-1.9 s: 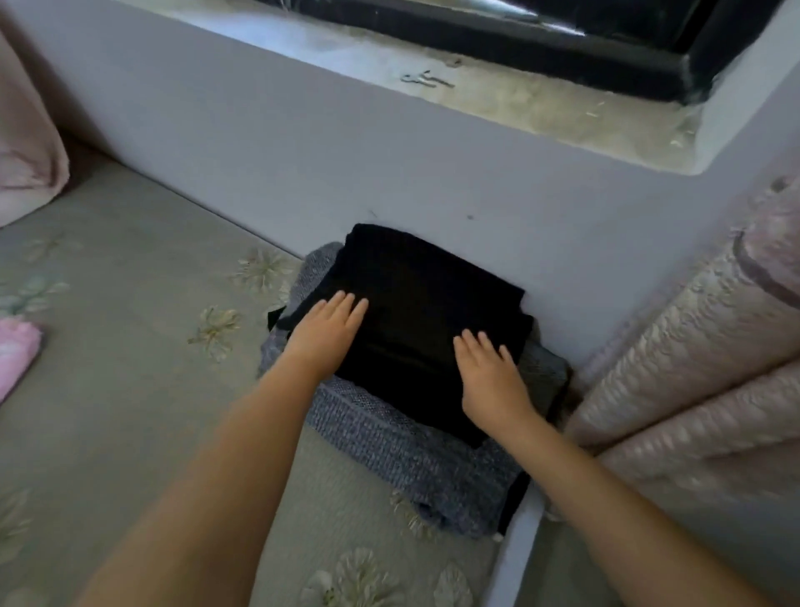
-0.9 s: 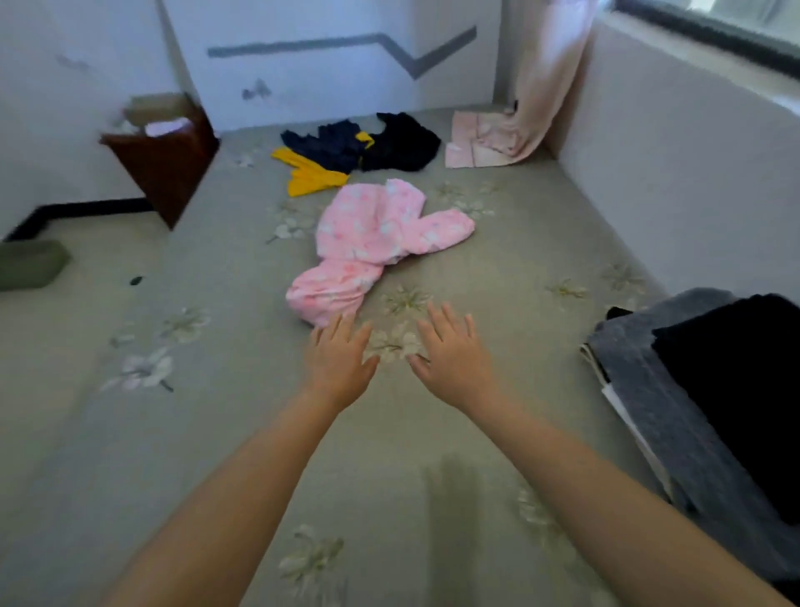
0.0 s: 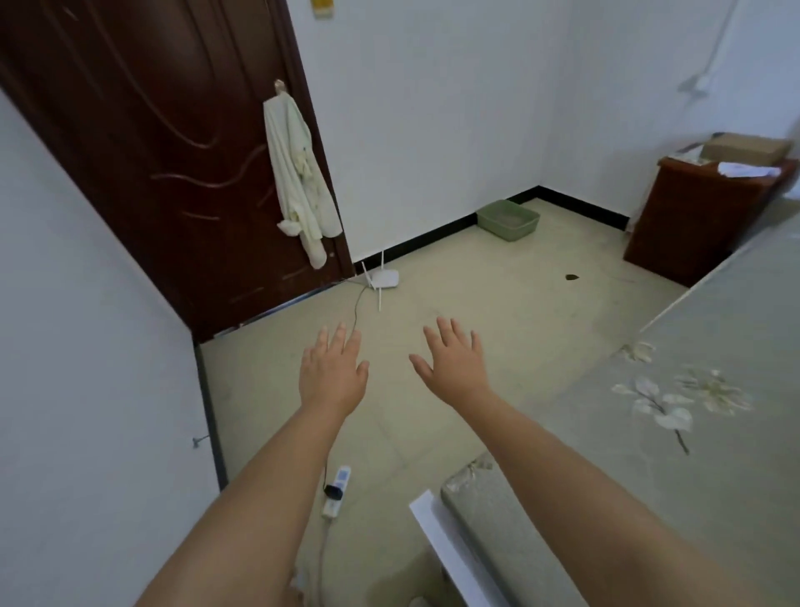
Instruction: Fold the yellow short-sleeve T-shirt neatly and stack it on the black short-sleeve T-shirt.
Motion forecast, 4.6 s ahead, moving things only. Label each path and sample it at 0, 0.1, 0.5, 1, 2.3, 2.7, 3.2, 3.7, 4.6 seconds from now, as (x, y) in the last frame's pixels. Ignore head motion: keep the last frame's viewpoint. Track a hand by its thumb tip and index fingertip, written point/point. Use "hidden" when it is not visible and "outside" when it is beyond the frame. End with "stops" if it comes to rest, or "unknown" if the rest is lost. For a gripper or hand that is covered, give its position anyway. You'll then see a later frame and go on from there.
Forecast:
left hand: (364, 355)/(354, 322) (340, 329)/(331, 301) (317, 260)/(315, 240) (494, 195)/(502, 182) outside outside outside outside (780, 253)/(782, 261)
right hand: (412, 353)/(426, 322) (395, 324)/(409, 298) (383, 259)/(393, 243) (517, 210)/(537, 198) outside outside outside outside (743, 268)/(755, 269)

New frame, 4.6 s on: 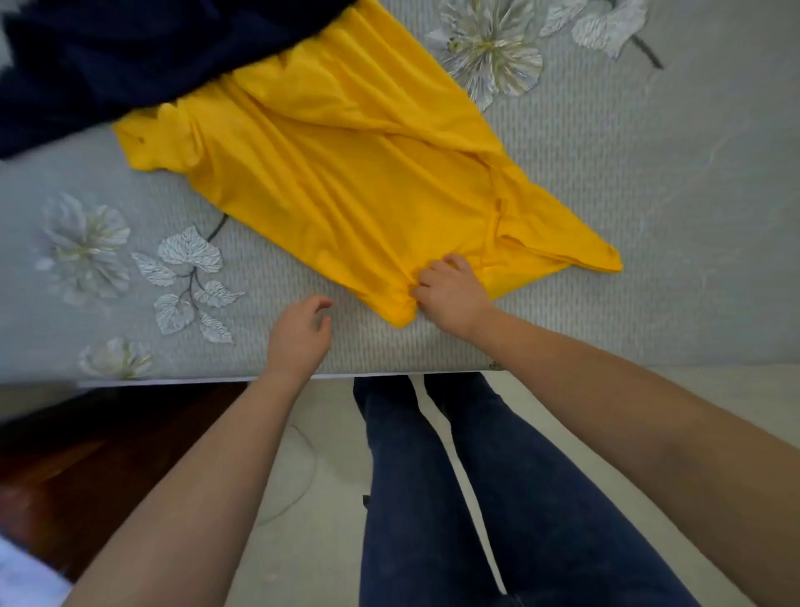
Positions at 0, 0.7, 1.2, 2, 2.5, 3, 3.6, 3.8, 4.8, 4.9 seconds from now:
yellow short-sleeve T-shirt: (362, 175) (427, 205) (426, 208) (441, 205) outside hidden hidden hidden hidden hidden
left hand: (325, 313)/(325, 297) (453, 256)/(445, 271) (385, 289)/(386, 282) (358, 238)/(380, 234) unknown
right hand: (443, 338)/(435, 320) (627, 282)/(620, 295) (526, 251)/(541, 223) (601, 251)/(595, 239) outside unknown

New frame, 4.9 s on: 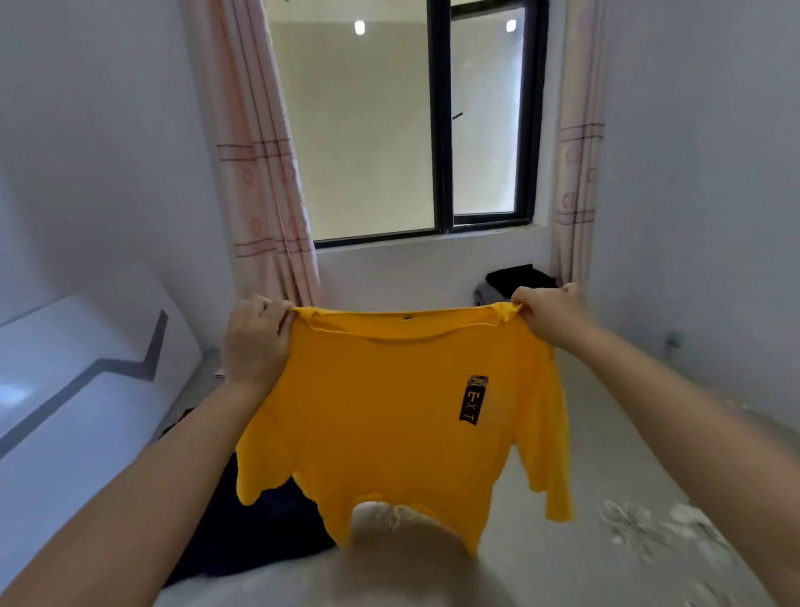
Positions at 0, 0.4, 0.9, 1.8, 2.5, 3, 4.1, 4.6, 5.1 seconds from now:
yellow short-sleeve T-shirt: (400, 419) (420, 518) (430, 495) (426, 516) (425, 520) (420, 527) (418, 511) (443, 537) (431, 529)
left hand: (286, 310)/(283, 311) (296, 339)/(282, 353) (343, 392)/(335, 401) (365, 443)/(359, 448) (334, 484)/(324, 486) (330, 512)/(318, 508) (326, 472)/(323, 475) (389, 516)/(378, 506) (385, 543)/(393, 551)
right hand: (520, 300)/(509, 303) (587, 337)/(583, 341) (504, 376)/(503, 383) (469, 426)/(467, 425) (415, 487)/(415, 479) (372, 496)/(372, 482) (379, 477)/(377, 466) (450, 501)/(452, 496) (392, 486)/(395, 486)

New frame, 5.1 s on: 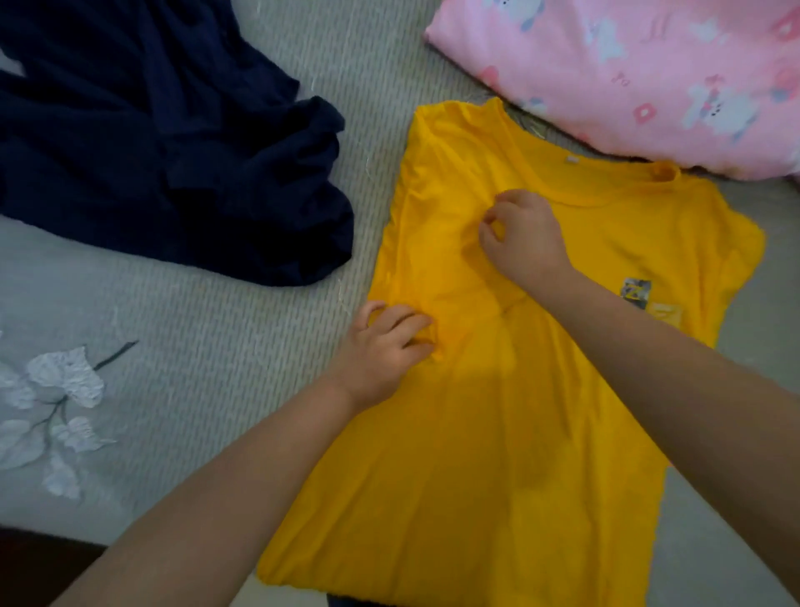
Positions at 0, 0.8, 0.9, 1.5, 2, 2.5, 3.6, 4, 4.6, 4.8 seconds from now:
yellow short-sleeve T-shirt: (519, 369) (457, 364) (466, 361) (499, 369) (522, 361) (534, 363) (566, 379) (618, 391) (585, 383) (581, 388)
left hand: (414, 347)/(424, 352) (321, 316)/(330, 314) (310, 311)/(321, 303) (543, 302)/(545, 259) (559, 306)/(532, 272) (558, 303)/(531, 270) (628, 288)/(602, 259) (741, 235)/(737, 256) (632, 283)/(624, 249) (619, 274)/(626, 293)
right hand: (480, 222)/(485, 215) (393, 121)/(386, 109) (407, 135)/(401, 115) (749, 336)/(734, 340) (681, 310)/(682, 321) (760, 340)/(758, 345) (684, 411)/(685, 400) (743, 417)/(707, 403) (703, 404)/(715, 384) (719, 405)/(719, 387)

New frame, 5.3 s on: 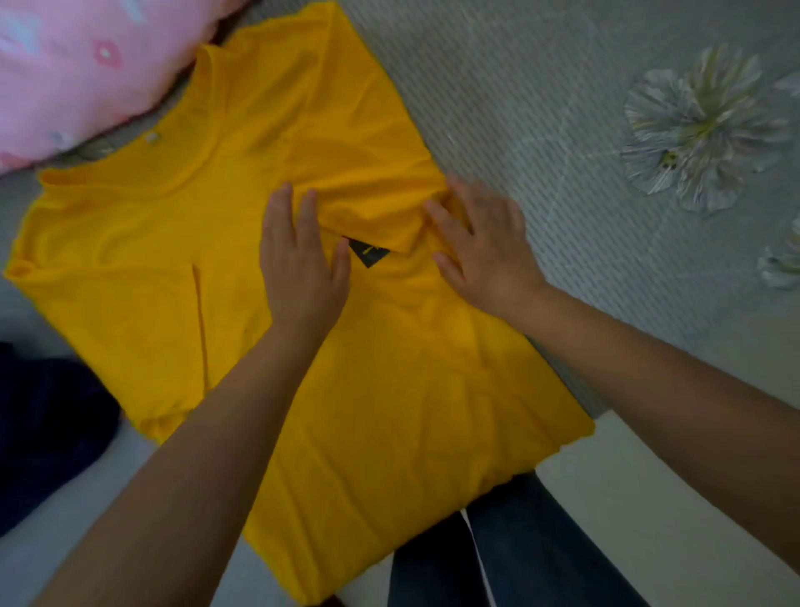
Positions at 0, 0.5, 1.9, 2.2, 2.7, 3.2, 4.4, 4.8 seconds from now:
yellow short-sleeve T-shirt: (319, 313) (316, 348) (332, 447) (323, 445) (323, 441) (365, 498) (293, 462) (285, 352)
left hand: (339, 239)/(302, 194) (432, 480)/(391, 462) (376, 574)/(375, 553) (365, 551)/(375, 565) (367, 604)/(373, 591) outside (26, 581)/(44, 562) (11, 346)/(32, 343)
right hand: (434, 250)/(436, 197) (550, 422)/(567, 406) (607, 372)/(584, 343) (495, 484)/(458, 432) (511, 449)/(475, 420) (667, 511)/(641, 505) (466, 220)/(462, 213) (359, 82)/(365, 95)

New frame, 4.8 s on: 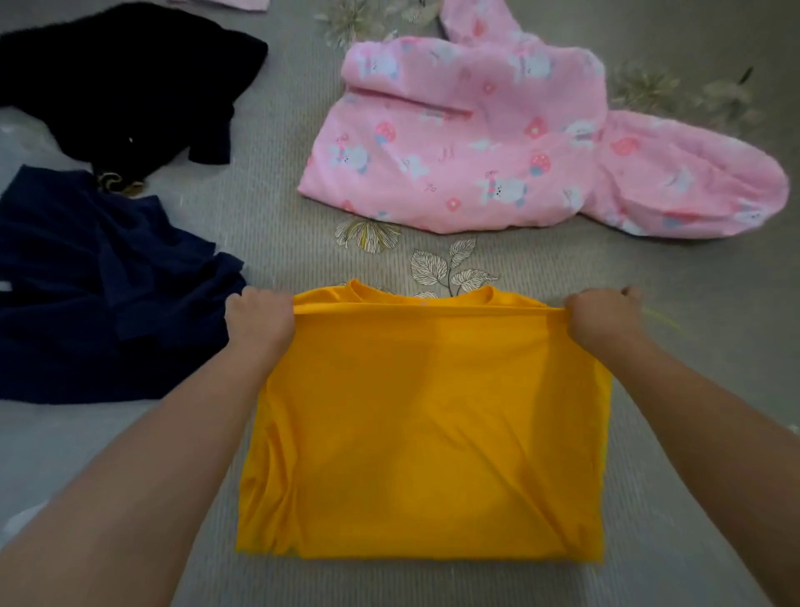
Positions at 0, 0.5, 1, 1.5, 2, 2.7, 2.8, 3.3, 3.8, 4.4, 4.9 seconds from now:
yellow short-sleeve T-shirt: (425, 426) (428, 397) (430, 401) (424, 404) (431, 404) (489, 437) (503, 446) (626, 485) (547, 508) (512, 510) (499, 492)
left hand: (276, 299)/(276, 303) (297, 391)/(280, 370) (225, 493)/(234, 494) (239, 502)/(222, 483) (322, 500)/(305, 452) (578, 360)/(601, 353) (574, 362)/(589, 352) (671, 341)/(661, 333) (454, 456)/(448, 437) (398, 463)/(392, 453) (361, 487)/(416, 464)
right hand: (583, 309)/(575, 314) (506, 362)/(514, 337) (438, 493)/(450, 468) (574, 483)/(603, 487) (614, 503)/(621, 506) (602, 516)/(595, 514) (641, 523)/(644, 521) outside outside outside outside/(482, 580)

